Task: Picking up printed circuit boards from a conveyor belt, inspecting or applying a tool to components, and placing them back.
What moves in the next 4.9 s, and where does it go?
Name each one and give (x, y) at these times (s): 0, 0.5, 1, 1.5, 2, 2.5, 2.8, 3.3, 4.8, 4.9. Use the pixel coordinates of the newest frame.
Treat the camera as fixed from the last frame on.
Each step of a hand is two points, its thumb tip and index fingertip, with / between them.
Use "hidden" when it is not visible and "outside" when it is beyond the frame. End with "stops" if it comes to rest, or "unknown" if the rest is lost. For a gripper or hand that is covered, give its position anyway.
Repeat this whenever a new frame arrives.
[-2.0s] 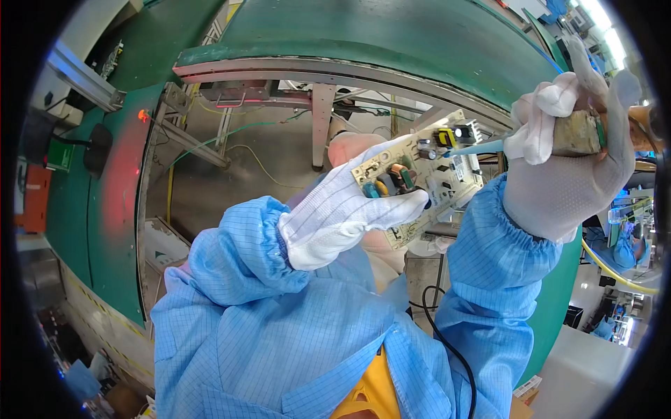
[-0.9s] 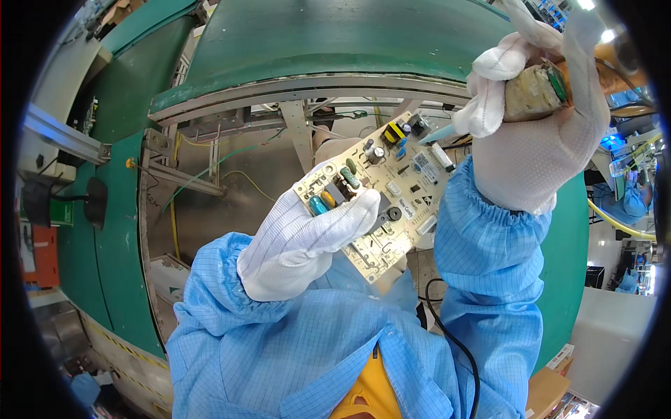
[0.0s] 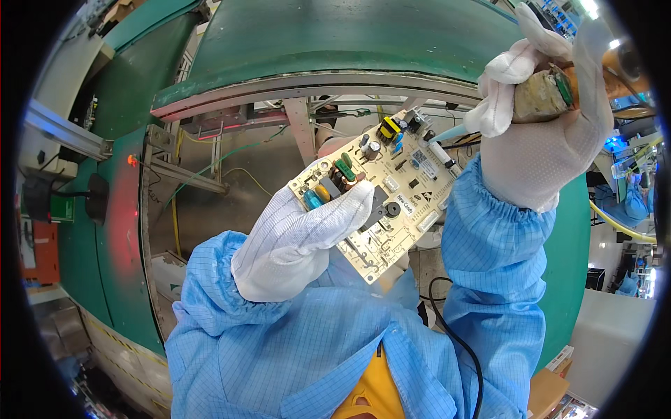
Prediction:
beige and green circuit board: (372, 194) (363, 181) (364, 183) (331, 156) (114, 71) (118, 101) (112, 102) (100, 105) stops
beige and green circuit board: hidden hidden hidden (531, 58) (531, 58) (531, 58) (527, 61) (461, 23) (124, 192) (120, 201)
glue dispenser with blue nozzle: (541, 96) (548, 109) (549, 109) (566, 129) (578, 154) (540, 309) (540, 309) (540, 309) (559, 117) (555, 108)
left hand: (357, 193)/(369, 166) (322, 180)/(342, 157) (324, 180)/(343, 161) (316, 193)/(319, 157) (129, 77)/(112, 72) (116, 110)/(110, 104) (123, 78)/(112, 69) (408, 44)/outside (104, 219)/(109, 199) (102, 226)/(108, 208)
right hand: (585, 63)/(527, 30) (563, 60)/(509, 11) (569, 89)/(550, 40) (635, 126)/(571, 29) (567, 86)/(546, 80) (546, 93)/(552, 85) (542, 94)/(542, 76) (470, 54)/(470, 50) (649, 138)/(600, 53) (643, 128)/(598, 51)

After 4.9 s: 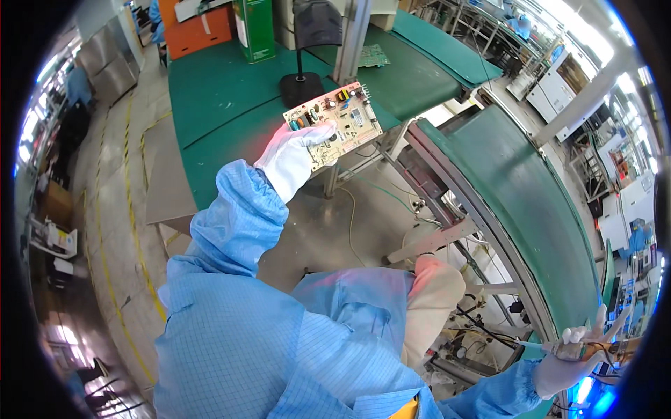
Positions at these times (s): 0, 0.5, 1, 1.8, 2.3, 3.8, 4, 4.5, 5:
beige and green circuit board: (333, 126) (316, 117) (309, 94) (482, 228) (513, 298) (508, 316) (501, 313) (498, 317) (493, 318)
glue dispenser with blue nozzle: (570, 351) (571, 348) (572, 347) (566, 334) (565, 335) (577, 343) (578, 343) (570, 331) (568, 328)
left hand: (330, 124)/(338, 121) (310, 117)/(320, 117) (290, 82)/(301, 83) (480, 225)/(490, 218) (507, 304)/(510, 295) (484, 323)/(491, 322) (483, 317)/(488, 318) (486, 318)/(494, 309) (467, 322)/(496, 317)
right hand: (610, 351)/(616, 318) (598, 341)/(611, 314) (594, 341)/(597, 310) (599, 322)/(608, 300) (600, 315)/(600, 293) (599, 320)/(601, 287) (602, 326)/(600, 292) (603, 317)/(601, 287) (605, 317)/(603, 285)

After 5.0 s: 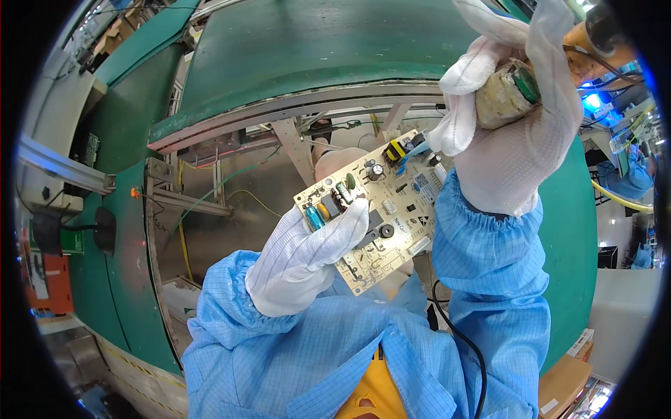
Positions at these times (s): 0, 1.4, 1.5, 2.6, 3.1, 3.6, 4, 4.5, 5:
beige and green circuit board: (372, 212) (352, 196) (349, 191) (330, 168) (138, 111) (110, 132) (105, 135) (96, 141) (96, 141)
beige and green circuit board: hidden hidden hidden (511, 44) (511, 44) (511, 44) (511, 44) (499, 37) (397, 47)
glue dispenser with blue nozzle: (507, 94) (521, 106) (522, 109) (540, 105) (563, 160) stops
left hand: (356, 239)/(373, 209) (303, 185)/(338, 172) (305, 180)/(335, 166) (312, 196)/(321, 176) (155, 113)/(161, 103) (114, 144)/(103, 133) (121, 122)/(107, 110) (219, 41)/(205, 24) (407, 67)/(398, 35)
right hand: (565, 50)/outside (565, 65)/(482, 22) (582, 84)/(499, 29) (591, 85)/(516, 4) (542, 63)/(493, 51) (514, 71)/(521, 77) (527, 73)/(529, 54) (514, 58)/(516, 53) (424, 63)/(427, 48)

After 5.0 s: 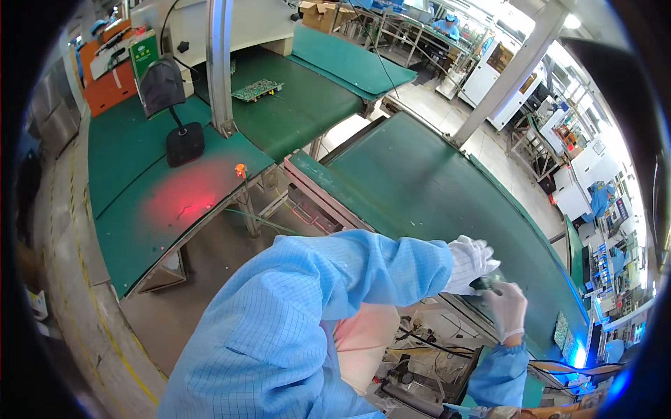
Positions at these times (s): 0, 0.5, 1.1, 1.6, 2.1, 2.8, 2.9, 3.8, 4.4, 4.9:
beige and green circuit board: (484, 283) (440, 251) (203, 185) (185, 171) (186, 146) (312, 275) (326, 289) (401, 358) (403, 376) (402, 372)
glue dispenser with blue nozzle: (509, 406) (509, 406) (513, 390) (512, 388) (513, 388) (505, 396) (505, 383) (502, 366) (492, 379) (495, 381)
left hand: (474, 290)/(489, 264) (431, 267)/(441, 239) (189, 187)/(211, 182) (171, 172)/(187, 172) (165, 142)/(178, 139) (327, 264)/(346, 254) (348, 280)/(368, 267) (395, 361)/(408, 349) (388, 380)/(403, 367) (392, 376)/(405, 360)
right hand: (486, 293)/(496, 284) (579, 310)/(550, 281) (555, 363)/(563, 328) (550, 361)/(563, 323) (550, 359)/(565, 323) (540, 367)/(556, 327) (544, 352)/(560, 311) (532, 349)/(554, 313) (496, 348)/(531, 338) (505, 348)/(542, 334)

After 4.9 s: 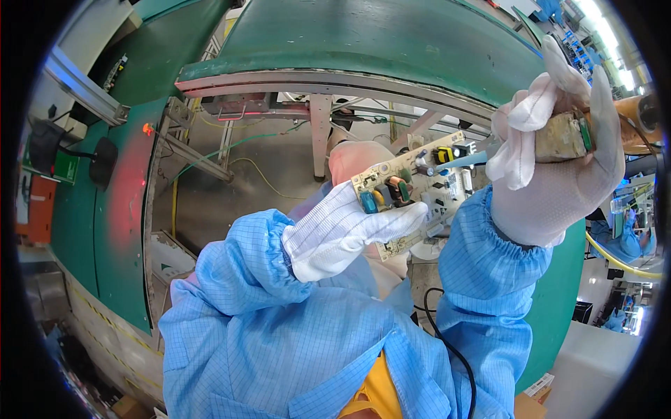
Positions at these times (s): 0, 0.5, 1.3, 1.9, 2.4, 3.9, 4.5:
beige and green circuit board: (414, 194) (392, 202) (385, 206) (380, 208) (380, 209) (370, 172) (379, 172)
glue dispenser with blue nozzle: (562, 137) (564, 136) (568, 135) (564, 139) (563, 138) (567, 136) (572, 167)
left hand: (415, 212)/(421, 186) (389, 191)/(401, 180) (378, 197)/(398, 181) (354, 194)/(372, 178) (374, 207)/(384, 174) (362, 179)/(379, 168) (373, 219)/(382, 190)

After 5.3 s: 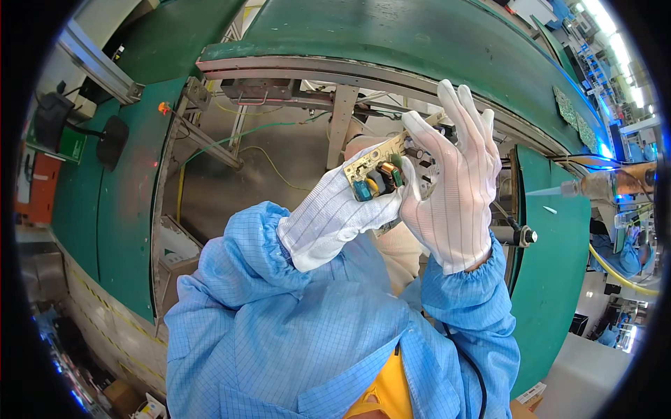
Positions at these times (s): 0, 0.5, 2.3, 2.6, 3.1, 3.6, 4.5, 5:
beige and green circuit board: (396, 173) (397, 177) (135, 55) stops
beige and green circuit board: (565, 107) (565, 107) hidden hidden hidden hidden outside (59, 224)
left hand: (389, 209)/(400, 178) (395, 207)/(395, 171) (310, 24)/(287, 4) (301, 26)/(280, 10) (304, 28)/(285, 12) (327, 27)/(309, 1) (382, 43)/(378, 23) (143, 134)/(164, 109)

